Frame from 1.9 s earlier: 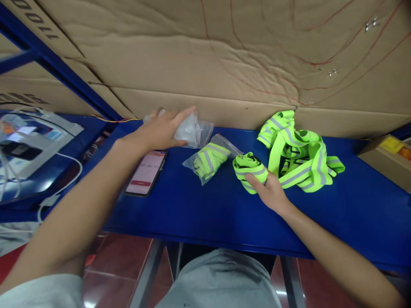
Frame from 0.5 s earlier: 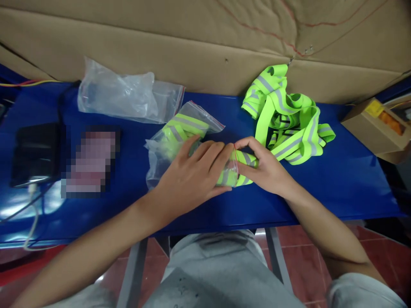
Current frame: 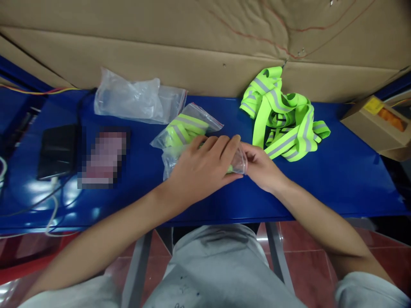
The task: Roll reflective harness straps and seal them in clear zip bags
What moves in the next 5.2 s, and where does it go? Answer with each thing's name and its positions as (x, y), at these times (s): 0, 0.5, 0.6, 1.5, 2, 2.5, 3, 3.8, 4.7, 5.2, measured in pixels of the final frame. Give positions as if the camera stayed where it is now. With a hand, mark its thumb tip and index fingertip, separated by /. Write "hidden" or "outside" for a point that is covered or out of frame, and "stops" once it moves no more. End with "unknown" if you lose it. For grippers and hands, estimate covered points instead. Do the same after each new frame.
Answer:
rolled neon reflective harness: (222, 167) (214, 182) (198, 195) (207, 197) (212, 196) (210, 193) (211, 195) (215, 203) (216, 203) (216, 206)
clear zip bag: (204, 163) (217, 175) (207, 189) (209, 190) (214, 188) (213, 185) (213, 186) (217, 196) (219, 196) (218, 200)
left hand: (235, 171)/(236, 138) (242, 189)/(235, 134) (232, 186)/(227, 144) (218, 165)/(208, 156) (217, 156)/(223, 167) (199, 145)/(212, 157) (215, 156)/(216, 155) (222, 172)/(226, 161) (216, 160)/(226, 166) (223, 168)/(225, 170)
right hand: (224, 166)/(230, 160) (234, 186)/(209, 174) (230, 175)/(212, 174) (231, 175)/(250, 173) (231, 162)/(235, 154) (238, 154)/(247, 162) (237, 160)/(242, 164) (233, 169)/(237, 169) (233, 171)/(236, 171) (228, 172)/(230, 173)

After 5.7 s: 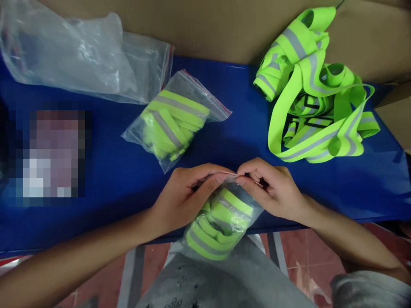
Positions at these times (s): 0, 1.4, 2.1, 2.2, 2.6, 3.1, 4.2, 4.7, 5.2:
rolled neon reflective harness: (218, 225) (206, 85) (204, 80) stops
clear zip bag: (221, 218) (211, 83) (207, 78) stops
neon reflective harness with black buckle: (319, 111) (319, 111) (319, 111) (319, 111) outside hidden (194, 172) (201, 178) (219, 182)
left hand: (227, 174)/(236, 179) (206, 49)/(198, 59) (204, 174)/(218, 170) (211, 182)/(223, 180) (201, 182)/(215, 179) (202, 154)/(228, 149) (198, 170)/(194, 181) (219, 249)/(230, 216) (220, 228)/(222, 210)
right hand: (238, 183)/(238, 180) (273, 153)/(252, 161) (328, 151)/(313, 123) (321, 151)/(315, 123) unknown

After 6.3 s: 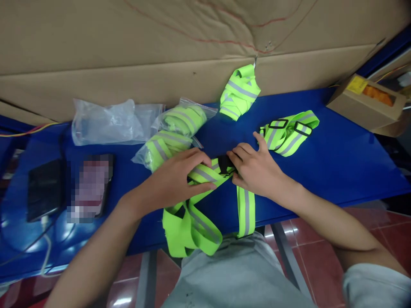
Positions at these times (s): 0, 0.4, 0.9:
neon reflective harness with black buckle: (209, 197) (201, 208) hidden
left hand: (214, 184)/(210, 168) (187, 216)/(182, 199) unknown
right hand: (234, 169)/(228, 152) (239, 178)/(228, 164) unknown

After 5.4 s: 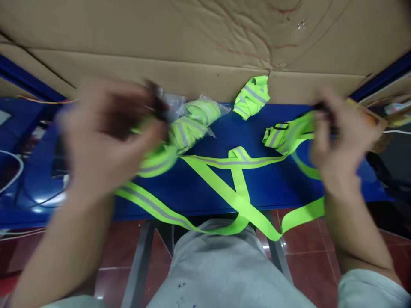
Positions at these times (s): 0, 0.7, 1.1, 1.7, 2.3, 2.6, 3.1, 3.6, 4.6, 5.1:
neon reflective harness with black buckle: (231, 188) (225, 175) (225, 180) (211, 179) (199, 181) (205, 183) (217, 172) (205, 188) (212, 171) (212, 171)
left hand: (193, 142)/(193, 133) (221, 154)/(220, 147) (221, 157)/(221, 144) (213, 152)/(214, 145) (191, 91)/(187, 89) (203, 114)/(200, 118) (230, 159)/(232, 146) (175, 118)/(187, 141) (213, 147)/(203, 115) (213, 145)/(205, 118)
right hand: (293, 125)/(287, 102) (248, 145)/(227, 127) (242, 147)/(225, 128) (229, 173)/(220, 127) (233, 168)/(216, 135) (220, 156)/(219, 149) (234, 123)/(226, 136) (261, 159)/(239, 174) (223, 137)/(229, 148) (231, 145)/(232, 146)

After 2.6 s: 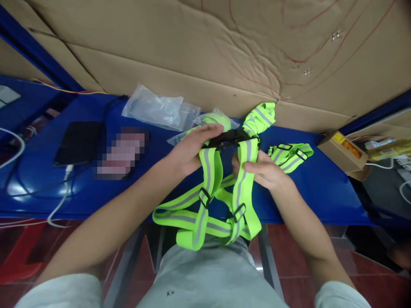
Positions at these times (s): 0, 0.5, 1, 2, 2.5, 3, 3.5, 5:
neon reflective harness with black buckle: (222, 190) (230, 182) (226, 195) (227, 180) (227, 180) (227, 183) stops
left hand: (229, 129)/(223, 131) (245, 171)/(244, 160) (213, 131)/(216, 151) (233, 158)/(224, 129) (232, 156)/(227, 132) (236, 163)/(232, 144) (233, 161)/(231, 142) (234, 167)/(231, 150)
right hand: (242, 167)/(235, 161) (252, 141)/(241, 150) (277, 175)/(252, 185) (241, 151)/(242, 161) (247, 158)/(246, 160) (251, 156)/(249, 156) (246, 151)/(254, 130) (241, 164)/(239, 140)

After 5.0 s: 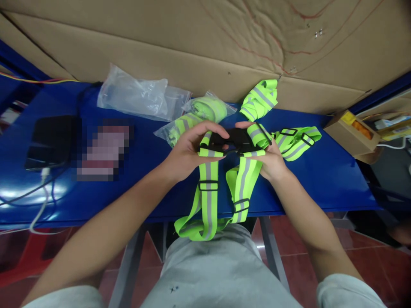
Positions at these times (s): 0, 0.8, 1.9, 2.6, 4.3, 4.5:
neon reflective harness with black buckle: (225, 180) (227, 174) (228, 173) (225, 178) (242, 139) (236, 149)
left hand: (231, 160)/(227, 139) (221, 145)/(212, 111) (222, 136)/(217, 110) (234, 145)/(238, 148) (212, 105)/(233, 105) (216, 121)/(237, 128)
right hand: (239, 155)/(236, 126) (251, 146)/(248, 117) (251, 145)/(247, 137) (241, 134)/(228, 140) (258, 98)/(260, 57) (241, 93)/(236, 64)

